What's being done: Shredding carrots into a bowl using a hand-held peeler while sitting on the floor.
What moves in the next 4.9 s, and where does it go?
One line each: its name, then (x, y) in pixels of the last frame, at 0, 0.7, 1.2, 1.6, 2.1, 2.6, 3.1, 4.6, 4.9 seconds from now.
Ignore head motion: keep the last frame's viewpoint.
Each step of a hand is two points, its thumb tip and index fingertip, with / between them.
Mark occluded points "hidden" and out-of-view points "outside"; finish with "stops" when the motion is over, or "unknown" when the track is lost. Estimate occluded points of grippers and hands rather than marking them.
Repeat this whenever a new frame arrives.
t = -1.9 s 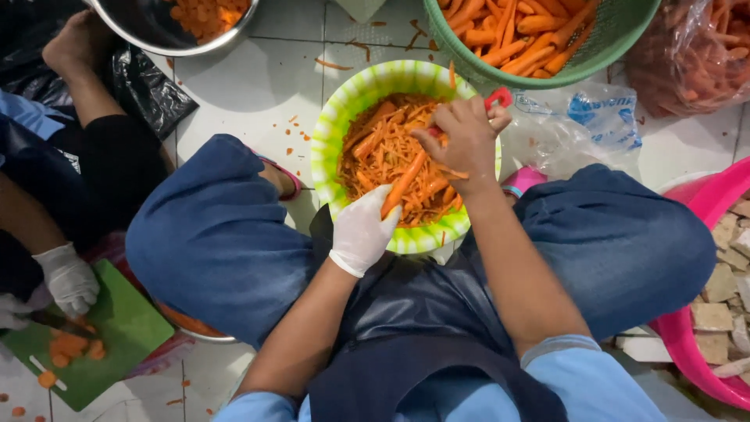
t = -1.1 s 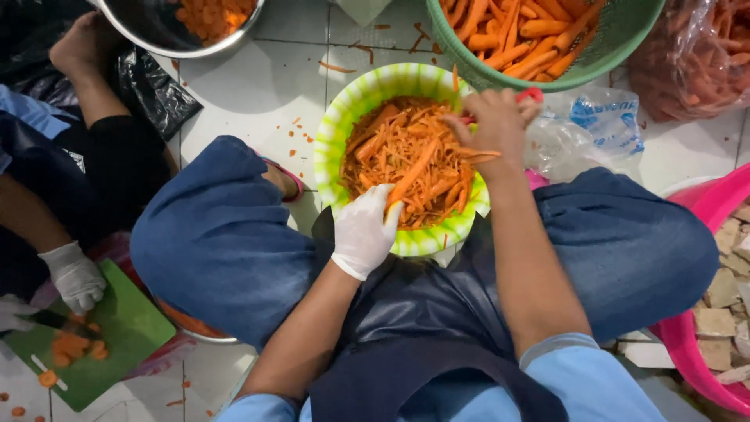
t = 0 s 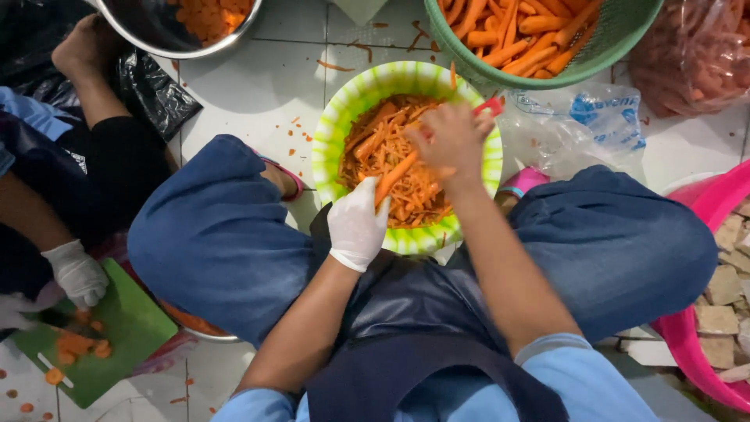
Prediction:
red hand-held peeler: (466, 118) (468, 196) (460, 184) (460, 195) (487, 150) (510, 127) (489, 106) (439, 124) (509, 57)
slender carrot: (394, 178) (452, 74) hidden hidden hidden hidden hidden hidden hidden
large tapered carrot: hidden hidden hidden (418, 138) (402, 148) (392, 172) (396, 175) (397, 191) (416, 176)
left hand: (390, 200)/(380, 179) (456, 92)/(461, 67) (407, 135)/(412, 128) (435, 161)/(429, 152) (396, 165)/(384, 158) (384, 195)/(389, 185) (389, 200)/(394, 186) (404, 200)/(405, 189) (403, 208)/(407, 185)
right hand: (408, 130)/(427, 127) (421, 194)/(431, 194) (426, 196)/(435, 197) (421, 199)/(424, 198) (440, 161)/(440, 164) (453, 121)/(464, 90) (435, 109)/(444, 103) (388, 170)/(412, 162) (436, 97)/(455, 99)

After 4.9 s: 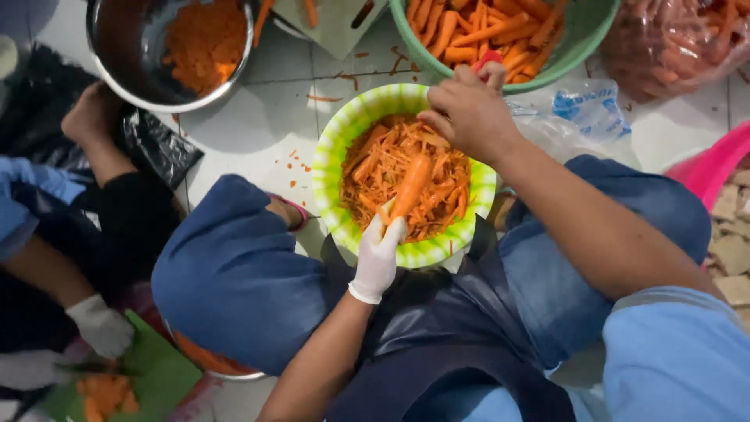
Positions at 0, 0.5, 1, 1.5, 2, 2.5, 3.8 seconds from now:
red hand-held peeler: (480, 70) (432, 130) (434, 131) (486, 78) (447, 119) (478, 72) (423, 131)
large tapered carrot: (408, 191) (400, 206) (398, 210) (410, 190) (402, 210) (401, 190) (399, 208)
left hand: (398, 224)/(400, 201) (402, 222)/(405, 212) (409, 229)/(400, 206) (403, 215)/(398, 190) (399, 209)/(406, 204) (392, 210)/(400, 199) (409, 226)/(409, 211)
right hand: (417, 115)/(436, 115) (390, 182)/(405, 171) (379, 185)/(400, 170) (407, 129)/(439, 123) (385, 171)/(410, 159) (405, 120)/(424, 124) (373, 181)/(394, 175)

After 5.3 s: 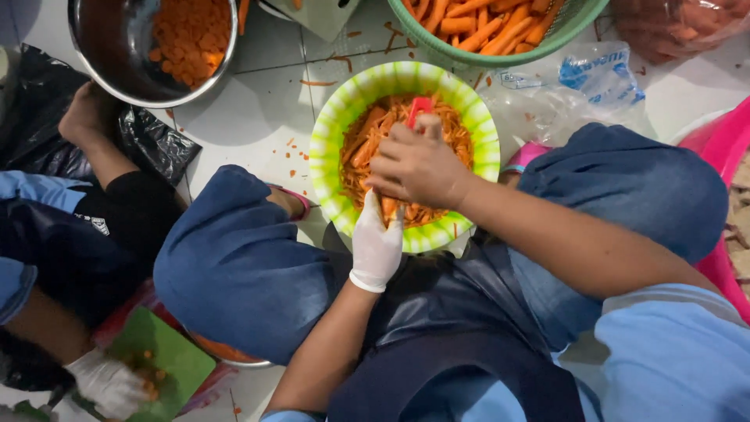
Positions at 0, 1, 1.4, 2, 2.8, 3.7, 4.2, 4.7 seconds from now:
red hand-held peeler: (416, 121) (427, 111) (474, 58) (419, 112) (462, 68) (501, 99) (415, 159) (447, 116)
large tapered carrot: (390, 202) (388, 195) (391, 179) (386, 188) (391, 174) (381, 168) (385, 168) (379, 175)
left hand: (399, 212)/(379, 187) (389, 218)/(379, 198) (388, 214)/(374, 199) (394, 204)/(380, 184) (387, 202)/(376, 180) (383, 194)/(381, 182) (394, 196)/(387, 185) (375, 194)/(372, 187)
right hand: (367, 173)/(384, 167) (372, 161)/(383, 158) (400, 97)/(420, 96) (362, 167)/(385, 158) (392, 113)/(416, 110) (446, 123)/(467, 134) (390, 140)/(390, 144) (382, 189)/(382, 148)

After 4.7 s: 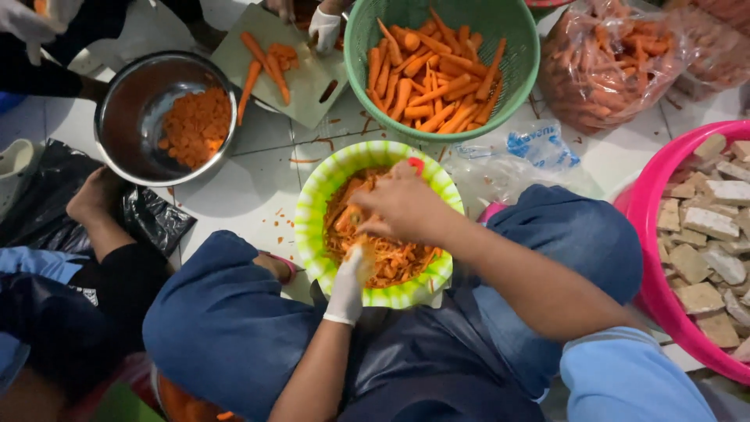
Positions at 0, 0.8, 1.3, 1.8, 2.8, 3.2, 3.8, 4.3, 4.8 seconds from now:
red hand-held peeler: (409, 172) (430, 132) (375, 207) (414, 100) (406, 112) (370, 175) (391, 137) (402, 116) (382, 160)
large tapered carrot: (357, 225) (369, 221) (367, 239) (374, 231) (370, 227) (369, 243) (368, 232) (374, 228) (368, 238)
left hand: (356, 244)/(354, 238) (376, 251)/(379, 245) (366, 246)/(371, 241) (366, 253)/(376, 224) (368, 250)/(369, 222) (378, 253)/(376, 232) (382, 255)/(364, 222) (386, 260)/(374, 230) (382, 256)/(370, 231)
right hand: (358, 235)/(357, 200) (376, 170)/(389, 168) (358, 210)/(363, 201) (375, 154)/(385, 146) (365, 167)/(382, 159) (341, 236)/(360, 218) (353, 189)/(374, 178) (359, 171)/(379, 162) (348, 214)/(366, 204)

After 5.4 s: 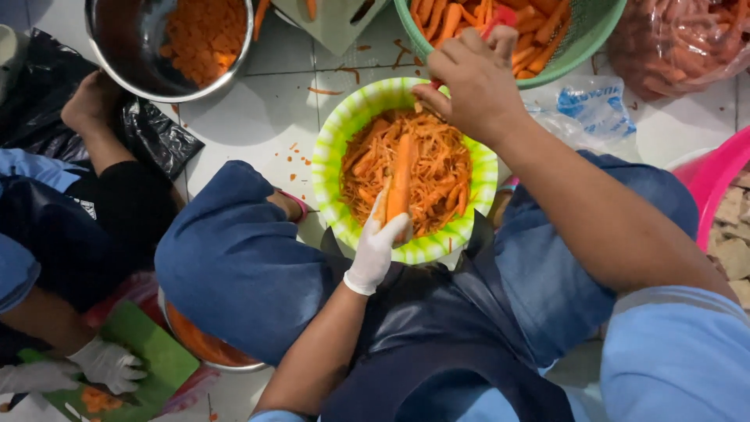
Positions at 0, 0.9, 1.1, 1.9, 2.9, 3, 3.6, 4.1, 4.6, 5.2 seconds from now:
red hand-held peeler: (483, 36) (487, 31) (462, 72) (486, 39) (448, 88) (430, 113) (475, 53) (427, 106) (435, 110) (475, 55)
large tapered carrot: (400, 186) (399, 186) (405, 190) (403, 191) (400, 199) (398, 202) (401, 183) (397, 199) (391, 195) (394, 185)
right hand: (416, 90)/(437, 77) (408, 89)/(440, 76) (390, 123)/(421, 115) (414, 84)/(439, 81) (383, 140)/(410, 136) (371, 173)/(400, 158) (406, 100)/(431, 95) (377, 166)/(398, 156) (369, 169)/(400, 155) (393, 105)/(428, 97)

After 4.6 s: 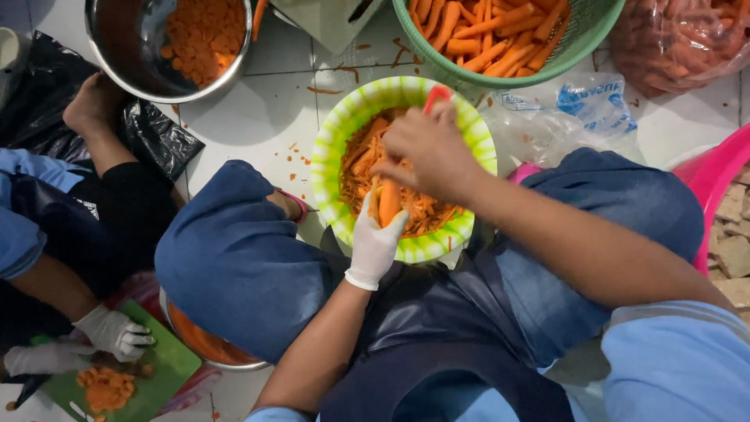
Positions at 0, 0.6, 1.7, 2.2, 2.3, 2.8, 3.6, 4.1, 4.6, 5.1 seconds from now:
red hand-held peeler: (432, 109) (472, 53) (448, 109) (472, 56) (477, 56) (444, 184) (539, 108) (507, 117) (453, 131) (437, 150)
large tapered carrot: (390, 195) (392, 185) (394, 191) (399, 196) (400, 197) (408, 199) hidden hidden hidden hidden
thick carrot: hidden hidden hidden hidden hidden hidden hidden (426, 191) (421, 188) (405, 202)
left hand: (407, 215)/(388, 188) (412, 215)/(387, 185) (382, 204)/(397, 197) (384, 204)/(408, 201) (385, 204)/(409, 201) (384, 208)/(405, 199) (414, 213)/(411, 201) (415, 210)/(409, 189) (413, 188)/(418, 190) (387, 206)/(400, 197)
right hand: (367, 170)/(398, 155) (390, 105)/(425, 96) (400, 124)/(421, 123) (394, 113)/(419, 103) (408, 96)/(431, 93) (405, 163)/(409, 165) (486, 120)/(505, 124) (466, 117)/(471, 99) (450, 123)/(432, 110) (427, 204)/(413, 140)

